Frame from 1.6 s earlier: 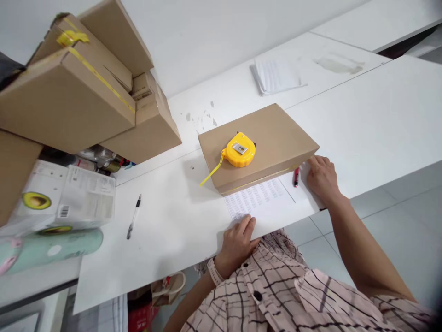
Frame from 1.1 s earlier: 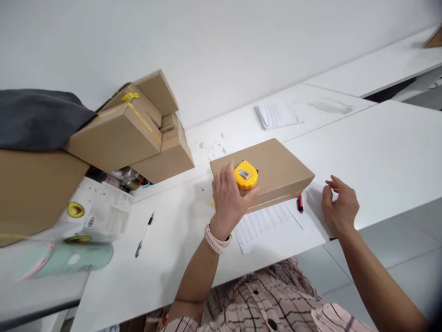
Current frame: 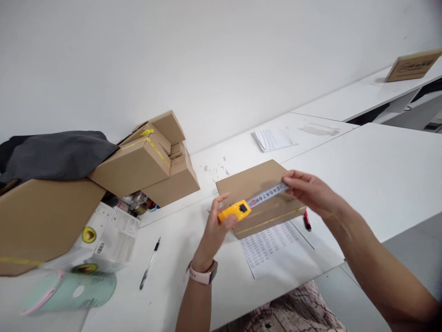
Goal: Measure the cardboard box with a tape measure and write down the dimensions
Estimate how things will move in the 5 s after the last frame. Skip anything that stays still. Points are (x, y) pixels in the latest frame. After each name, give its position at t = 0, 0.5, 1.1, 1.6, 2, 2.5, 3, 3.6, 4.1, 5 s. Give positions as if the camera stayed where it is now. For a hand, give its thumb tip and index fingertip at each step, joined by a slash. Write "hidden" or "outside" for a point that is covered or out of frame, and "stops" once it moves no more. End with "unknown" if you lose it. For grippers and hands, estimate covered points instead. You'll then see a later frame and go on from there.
yellow tape measure: (235, 212) (202, 206) (213, 201) (298, 273) (312, 255) (301, 238) (226, 259) (218, 212) (285, 251) (278, 224)
flat cardboard box with yellow tape stripe: (261, 196) (261, 196) (261, 196) (261, 196) (261, 196) (261, 196) (261, 196) (256, 189) (249, 186) (251, 187)
left hand: (236, 213)/(229, 197) (196, 200)/(199, 198) (207, 197)/(210, 194) (315, 309)/(294, 262) (324, 264)/(303, 244) (312, 240)/(297, 229) (238, 268)/(222, 238) (232, 220)/(218, 201) (304, 267)/(285, 240) (295, 230)/(277, 212)
right hand: (283, 179)/(282, 182) (284, 170)/(286, 173) (283, 172)/(287, 179) (252, 166)/(254, 169) (243, 171)/(248, 173) (242, 171)/(246, 174) (308, 170)/(297, 174) (266, 155)/(265, 161) (265, 160)/(249, 154) (265, 162)/(248, 161)

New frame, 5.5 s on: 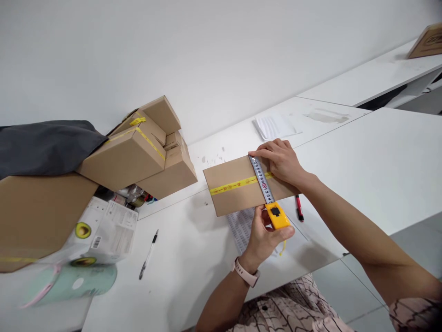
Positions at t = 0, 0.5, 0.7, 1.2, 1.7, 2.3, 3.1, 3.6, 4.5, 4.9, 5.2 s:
yellow tape measure: (277, 217) (279, 219) (280, 222) (278, 261) (275, 272) (273, 271) (274, 272) (257, 250) (230, 182) (230, 186) (232, 195)
flat cardboard box with yellow tape stripe: (247, 184) (248, 184) (248, 184) (249, 189) (247, 196) (232, 181) (243, 183) stops
red and black pen: (298, 207) (298, 207) (298, 207) (298, 207) (298, 207) (298, 207) (298, 207) (285, 195) (298, 205) (314, 221) (354, 249)
left hand: (297, 230)/(276, 208) (298, 232)/(277, 211) (298, 234)/(276, 210) (301, 295)/(274, 240) (293, 306)/(273, 253) (291, 304)/(272, 254) (292, 306)/(262, 242) (275, 274)/(244, 224) (237, 192)/(233, 175) (235, 197)/(235, 180) (239, 210)/(237, 189)
right hand: (266, 155)/(247, 154) (268, 155)/(248, 155) (267, 155)/(247, 154) (255, 165)/(254, 156) (263, 204)/(261, 188) (252, 187)/(248, 177) (269, 228)/(264, 226) (284, 201)/(286, 194) (299, 214)/(298, 211) (317, 238)/(310, 231) (361, 262)/(352, 252)

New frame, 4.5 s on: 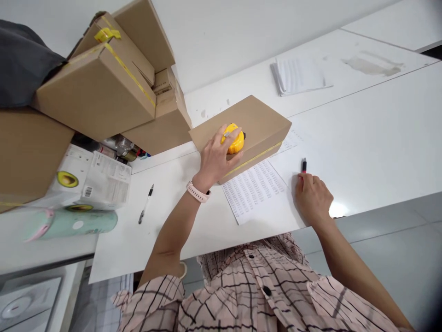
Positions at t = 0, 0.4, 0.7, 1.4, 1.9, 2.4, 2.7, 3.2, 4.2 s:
yellow tape measure: (233, 138) (233, 143) (235, 154) stops
red and black pen: (303, 171) (317, 187) (360, 216) (288, 216) (277, 217) (286, 240) (283, 238) (282, 238) (285, 236)
left hand: (240, 151)/(239, 131) (238, 156)/(240, 137) (241, 171)/(241, 148) (256, 240)/(258, 235) (257, 240)/(259, 232) (254, 245)/(259, 239) stops
right hand: (301, 179)/(299, 177) (314, 203)/(307, 196) (362, 228)/(355, 218) (304, 214)/(282, 205) (264, 213)/(264, 209) (260, 228)/(266, 231) (259, 227)/(264, 232) (259, 228)/(264, 233) (261, 226)/(269, 234)

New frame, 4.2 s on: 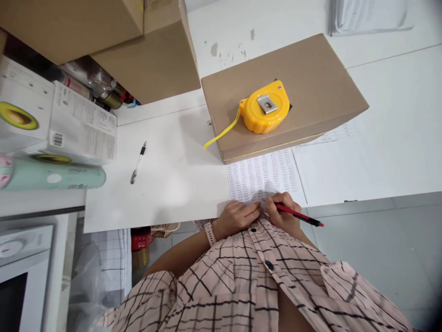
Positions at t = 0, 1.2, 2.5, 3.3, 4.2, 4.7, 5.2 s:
yellow tape measure: (266, 107) (266, 107) (266, 107) (266, 107) (266, 107) (284, 131) (269, 156)
red and black pen: (293, 212) (291, 213) (291, 212) (293, 214) (336, 167) stops
left hand: (256, 215)/(260, 211) (256, 214)/(261, 210) (256, 215)/(261, 210) (255, 215)/(261, 209) (262, 197)/(268, 189) (311, 143)/(280, 86) (288, 165)/(254, 109)
right hand: (266, 200)/(274, 208) (266, 200)/(273, 208) (266, 200)/(275, 208) (266, 199)/(275, 207) (324, 160)/(317, 141) (364, 153)/(354, 145) (368, 119)/(347, 115)

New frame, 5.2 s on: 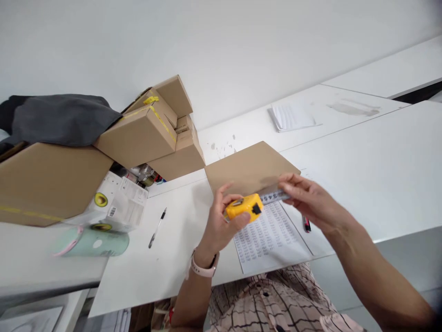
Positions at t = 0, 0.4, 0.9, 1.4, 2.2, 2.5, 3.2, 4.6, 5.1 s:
yellow tape measure: (245, 208) (194, 194) (198, 192) (224, 217) (294, 222) (284, 229) (208, 204) (270, 213) (274, 213)
left hand: (248, 212)/(232, 184) (191, 188)/(187, 182) (195, 184)/(195, 181) (230, 222)/(222, 200) (304, 219)/(290, 209) (298, 239)/(281, 216) (213, 210)/(204, 190) (288, 226)/(270, 202) (291, 225)/(273, 203)
right hand: (280, 186)/(279, 183) (281, 148)/(283, 147) (273, 153)/(275, 160) (273, 138)/(278, 146) (232, 153)/(243, 157) (237, 137)/(241, 147) (276, 142)/(276, 148) (266, 145)/(247, 144) (268, 144)/(248, 145)

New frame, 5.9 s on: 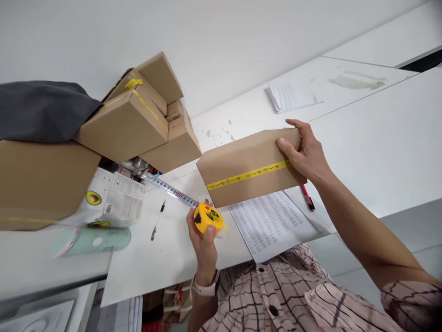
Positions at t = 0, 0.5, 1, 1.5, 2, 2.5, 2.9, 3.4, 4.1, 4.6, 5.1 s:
yellow tape measure: (208, 219) (213, 215) (259, 254) (248, 217) (250, 203) stops
flat cardboard box with yellow tape stripe: (251, 168) (239, 165) (235, 160) stops
red and black pen: (306, 196) (306, 196) (306, 196) (306, 196) (298, 192) (299, 228) (298, 233) (298, 236) (294, 237) stops
left hand: (211, 223)/(196, 207) (221, 216)/(206, 206) (270, 268)/(262, 233) (252, 227)/(247, 207) (259, 221)/(255, 199) (279, 248)/(258, 215) (270, 243)/(263, 224) (281, 255)/(274, 238) (279, 253)/(273, 239) stops
right hand: (278, 143)/(284, 123) (273, 168)/(278, 159) (309, 195)/(298, 190) (289, 196)/(290, 196) (299, 191)/(295, 186) (293, 216)/(286, 222) (278, 226)/(282, 227) (276, 231)/(285, 239) stops

